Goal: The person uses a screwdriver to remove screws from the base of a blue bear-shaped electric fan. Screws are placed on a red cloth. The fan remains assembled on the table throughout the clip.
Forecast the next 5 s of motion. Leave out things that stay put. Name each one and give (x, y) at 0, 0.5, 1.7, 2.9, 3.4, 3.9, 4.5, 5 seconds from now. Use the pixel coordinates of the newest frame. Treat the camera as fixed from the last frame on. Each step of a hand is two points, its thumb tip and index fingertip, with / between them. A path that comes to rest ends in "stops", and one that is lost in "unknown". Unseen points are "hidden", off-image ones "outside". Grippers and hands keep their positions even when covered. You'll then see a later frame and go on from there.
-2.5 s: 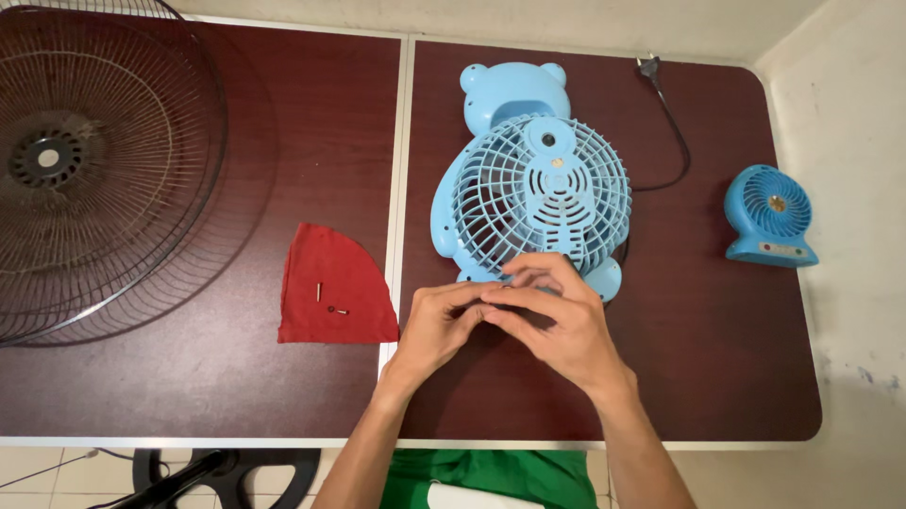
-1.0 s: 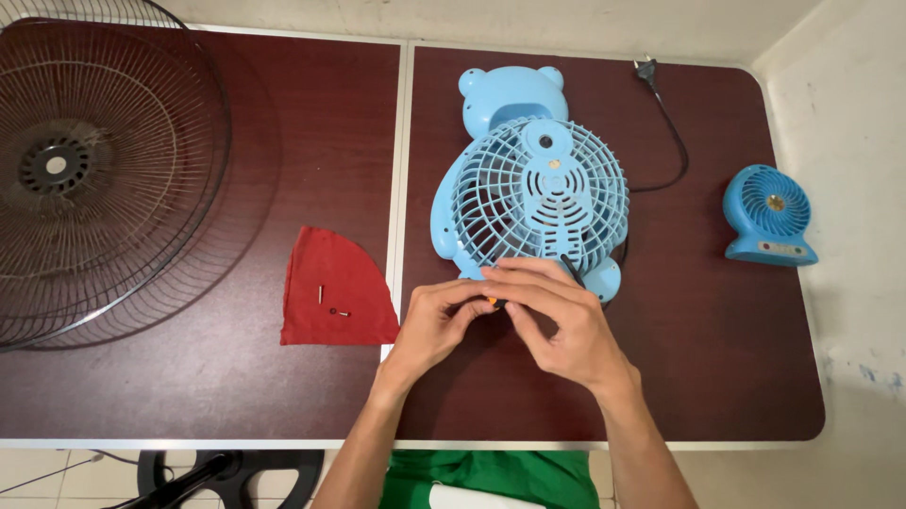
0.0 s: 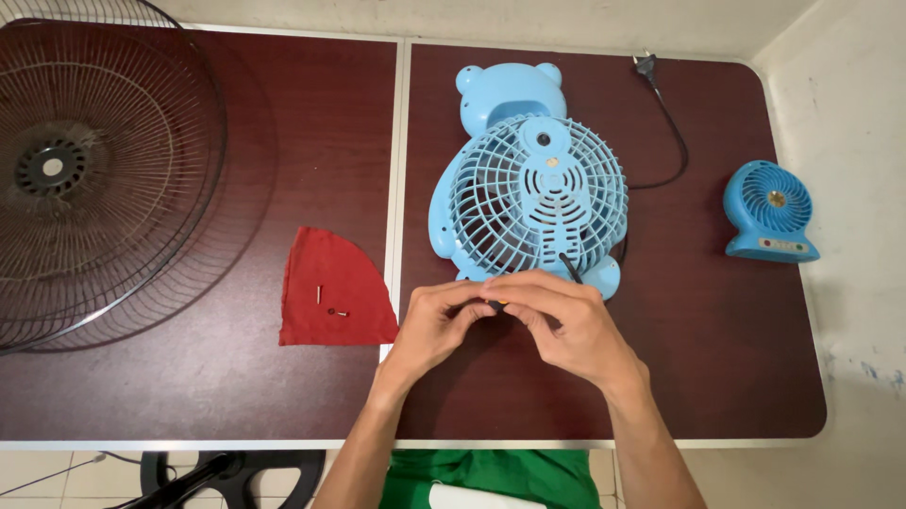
left hand: (489, 306)/(495, 290) (491, 310)/(495, 290) (485, 307)/(493, 289) (489, 308)/(497, 288) (489, 311)/(496, 293) (490, 329)/(473, 276) stops
right hand: (505, 308)/(489, 286) (502, 306)/(494, 285) (502, 311)/(493, 291) (496, 305)/(495, 283) (493, 306)/(500, 278) (491, 311)/(494, 291) (485, 321)/(494, 301) (493, 314)/(485, 293)

